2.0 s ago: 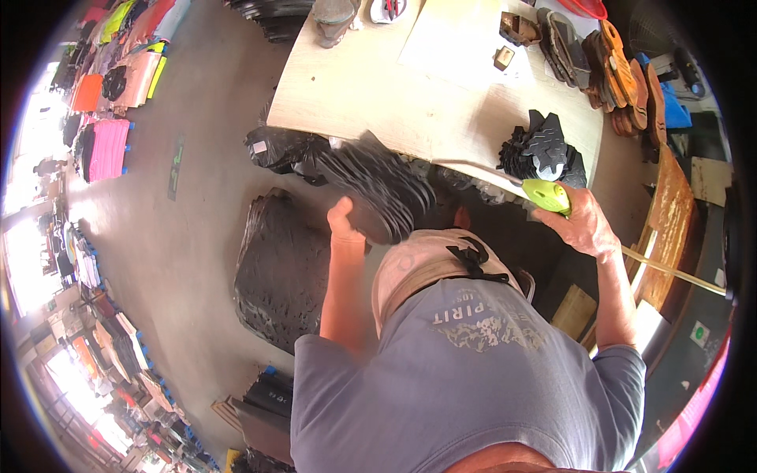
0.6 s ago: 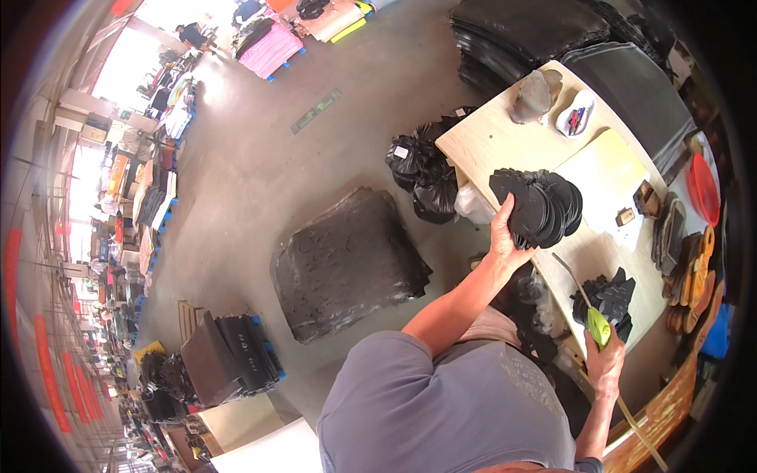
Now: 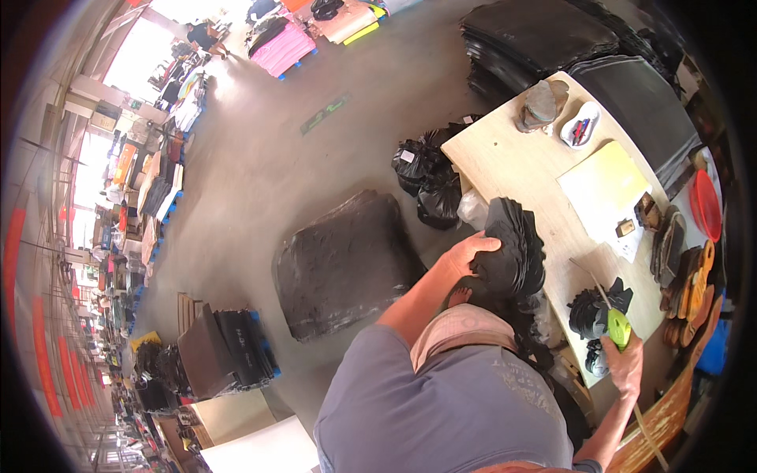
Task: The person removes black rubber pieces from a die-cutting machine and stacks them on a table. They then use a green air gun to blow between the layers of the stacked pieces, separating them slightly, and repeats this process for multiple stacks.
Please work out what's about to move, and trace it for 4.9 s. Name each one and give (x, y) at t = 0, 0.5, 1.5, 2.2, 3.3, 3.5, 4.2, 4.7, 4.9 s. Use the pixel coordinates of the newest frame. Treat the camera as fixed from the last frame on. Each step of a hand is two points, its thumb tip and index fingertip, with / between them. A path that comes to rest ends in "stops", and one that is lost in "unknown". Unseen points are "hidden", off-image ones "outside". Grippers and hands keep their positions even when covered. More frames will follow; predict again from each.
green air gun: (619, 328) (597, 317) (593, 323) (569, 400) hidden hidden (603, 423) stops
stack of black rubber pieces: (511, 248) (501, 309) (500, 292) (549, 221) (545, 216) stops
left hand: (496, 242)/(513, 237) (499, 320)/(516, 292) (493, 301)/(511, 276) (557, 224)/(553, 217) (606, 309)/(603, 285) (605, 307)/(600, 282) (601, 300)/(587, 286) (613, 289)/(607, 271) (610, 294)/(609, 277)
right hand: (606, 341)/(611, 325) (595, 335)/(598, 319) (590, 340)/(597, 329) (562, 412)/(574, 409) (634, 330)/(641, 326) (624, 320)/(629, 315) (606, 313)/(613, 311) stops

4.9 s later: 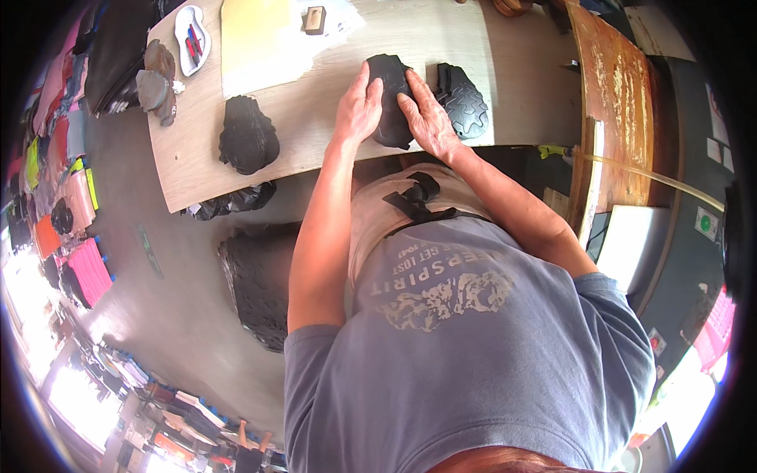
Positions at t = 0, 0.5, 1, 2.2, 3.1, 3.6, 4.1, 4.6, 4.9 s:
stack of black rubber pieces: (461, 102) (461, 102) (461, 102) (461, 102) (453, 104) (449, 104) (475, 77) stops
left hand: (377, 79)/(363, 65) (386, 77)/(373, 66) (390, 80)/(380, 85) (386, 86)/(376, 79) (374, 92)/(364, 75) (406, 89)/(403, 74) (461, 75)/(467, 32) (447, 88)/(462, 60) (449, 88)/(466, 57)
right hand: (398, 98)/(409, 73) (403, 88)/(412, 82) (394, 93)/(414, 86) (391, 103)/(412, 77) (445, 102)/(463, 91) (439, 103)/(459, 90) (470, 92)/(479, 60) (478, 102)/(499, 67) (471, 103)/(496, 81)

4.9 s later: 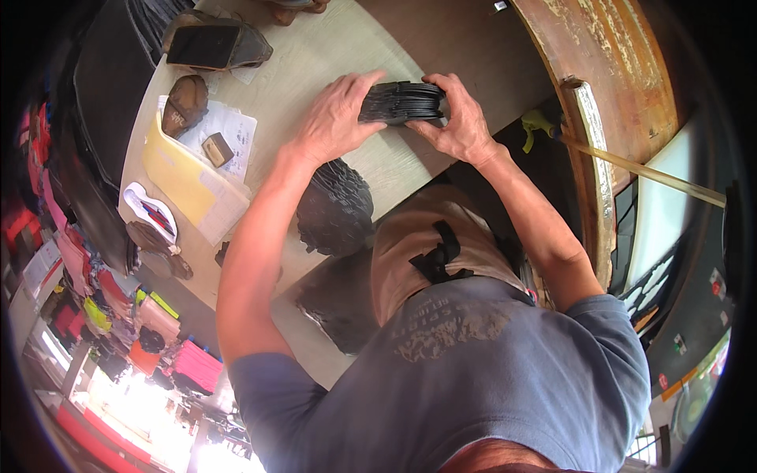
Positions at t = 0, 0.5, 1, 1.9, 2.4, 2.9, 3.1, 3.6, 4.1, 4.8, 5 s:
green air gun: (537, 123) (537, 123) (537, 123) (537, 123) (512, 173) (468, 248) (406, 291) (371, 305) (356, 311) (368, 306) (374, 310)
stack of black rubber pieces: (401, 103) (388, 102) (384, 97) (345, 217) (355, 294) (318, 314) (314, 327) (324, 338) (357, 322) (292, 354) (283, 359)
left hand: (379, 126)/(372, 77) (374, 119)/(372, 76) (373, 116)/(368, 78) (329, 238)/(328, 197) (347, 312)/(342, 264) (314, 331)/(307, 302) (312, 345)/(302, 314) (322, 347)/(313, 323) (363, 336)/(350, 318) (293, 363)/(279, 340) (282, 371)/(267, 352)
right hand: (414, 124)/(424, 81) (385, 128)/(405, 78) (394, 116)/(388, 82) (387, 240)/(382, 172) (528, 125)/(545, 106) (476, 277)/(469, 257) (418, 316)/(405, 289) (384, 328)/(363, 304) (367, 336)/(352, 311) (381, 327)/(361, 307) (381, 328)/(363, 306)

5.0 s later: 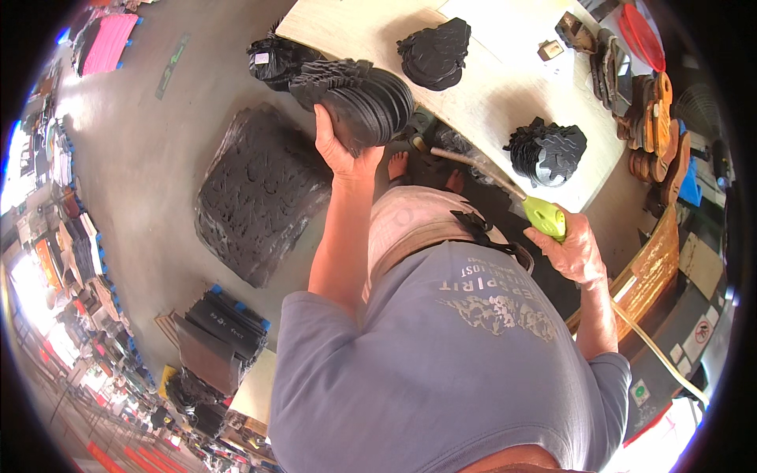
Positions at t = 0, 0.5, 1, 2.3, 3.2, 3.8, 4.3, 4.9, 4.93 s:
green air gun: (544, 218) (538, 204) (566, 203) (551, 181) (537, 217) (533, 208) (539, 207) (629, 225) (629, 225)
stack of black rubber pieces: (356, 104) (371, 70) (379, 92) (399, 171) (373, 99) (381, 90) (391, 96) (484, 196) (483, 195)
left hand: (311, 105)/(338, 76) (324, 77)/(348, 56) (334, 96)/(358, 64) (402, 176)/(405, 139) (326, 99)/(349, 74) (337, 87)/(361, 65) (346, 96)/(372, 74) (469, 189)/(482, 172) (469, 186)/(481, 170)
right hand: (532, 231)/(534, 205) (525, 220)/(529, 202) (549, 217)/(549, 190) (548, 200)/(545, 181) (530, 234)/(533, 214) (530, 221)/(533, 200) (534, 222)/(537, 204) (520, 140)/(475, 128) (520, 142)/(480, 140)

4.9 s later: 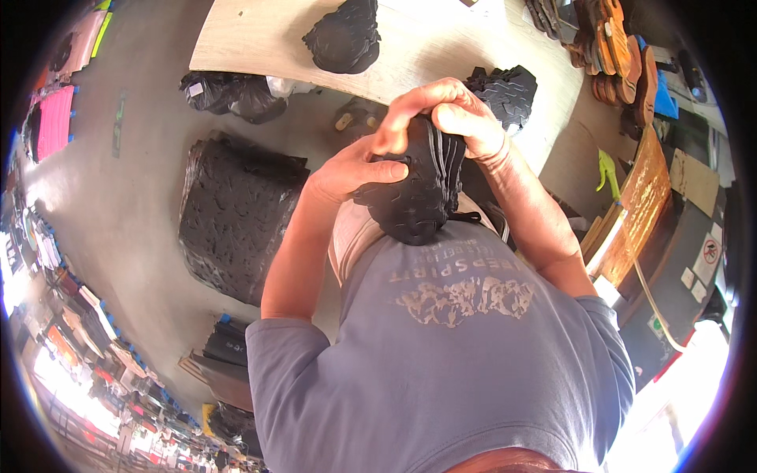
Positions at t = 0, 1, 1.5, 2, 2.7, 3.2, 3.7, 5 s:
thick stack of black rubber pieces: (505, 95) (505, 95) (505, 95) (505, 95) (498, 101) (493, 106) (478, 118) (543, 130)
stack of black rubber pieces: (416, 177) (365, 59) (347, 29) (351, 33) (356, 21) stops
left hand: (399, 171)/(419, 145) (354, 46)/(356, 42) (349, 17)/(343, 8) (346, 19)/(343, 11) (496, 98)/(477, 75) (483, 105)/(477, 78) (471, 124)/(463, 98) (518, 126)/(561, 109)
right hand: (432, 111)/(390, 122) (379, 42)/(378, 45) (362, 19)/(375, 23) (368, 23)/(386, 31) (505, 102)/(508, 110) (492, 112)/(510, 109) (477, 133)/(505, 104) (535, 144)/(571, 124)

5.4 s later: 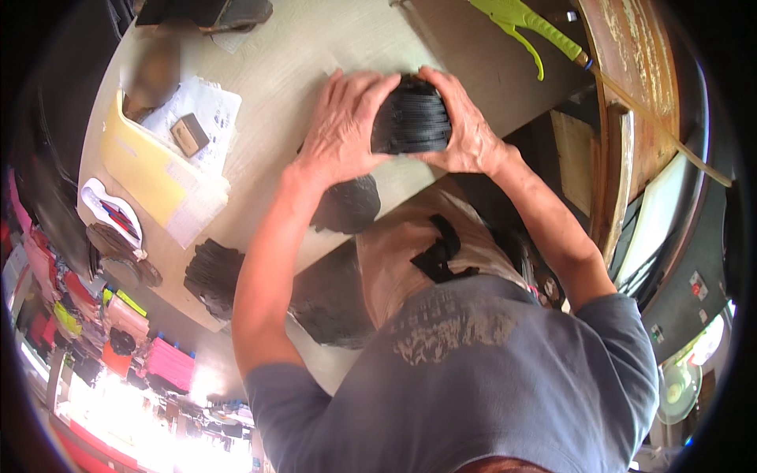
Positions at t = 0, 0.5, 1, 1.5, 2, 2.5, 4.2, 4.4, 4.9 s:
green air gun: (515, 17) (515, 17) (515, 17) (515, 17) outside (520, 75) (471, 368) (476, 371) (446, 382)
thick stack of black rubber pieces: (412, 116) (418, 137) (360, 381) (331, 389) (310, 314) (281, 342) (402, 402) (405, 401) (415, 404)
left hand: (391, 145)/(397, 81) (388, 165)/(398, 84) (255, 359)/(221, 279) (252, 365)/(220, 322) (238, 297)/(238, 288) (234, 338)/(214, 334) (379, 410)/(364, 413) (385, 412)/(369, 413) (396, 413)/(382, 412)
right hand: (416, 149)/(419, 70) (434, 168)/(425, 100) (439, 387)/(447, 394) (428, 421)/(403, 388) (498, 26)/outside (527, 113)/(517, 82) (480, 366)/(449, 388) (475, 370)/(445, 386) (462, 382)/(432, 393)

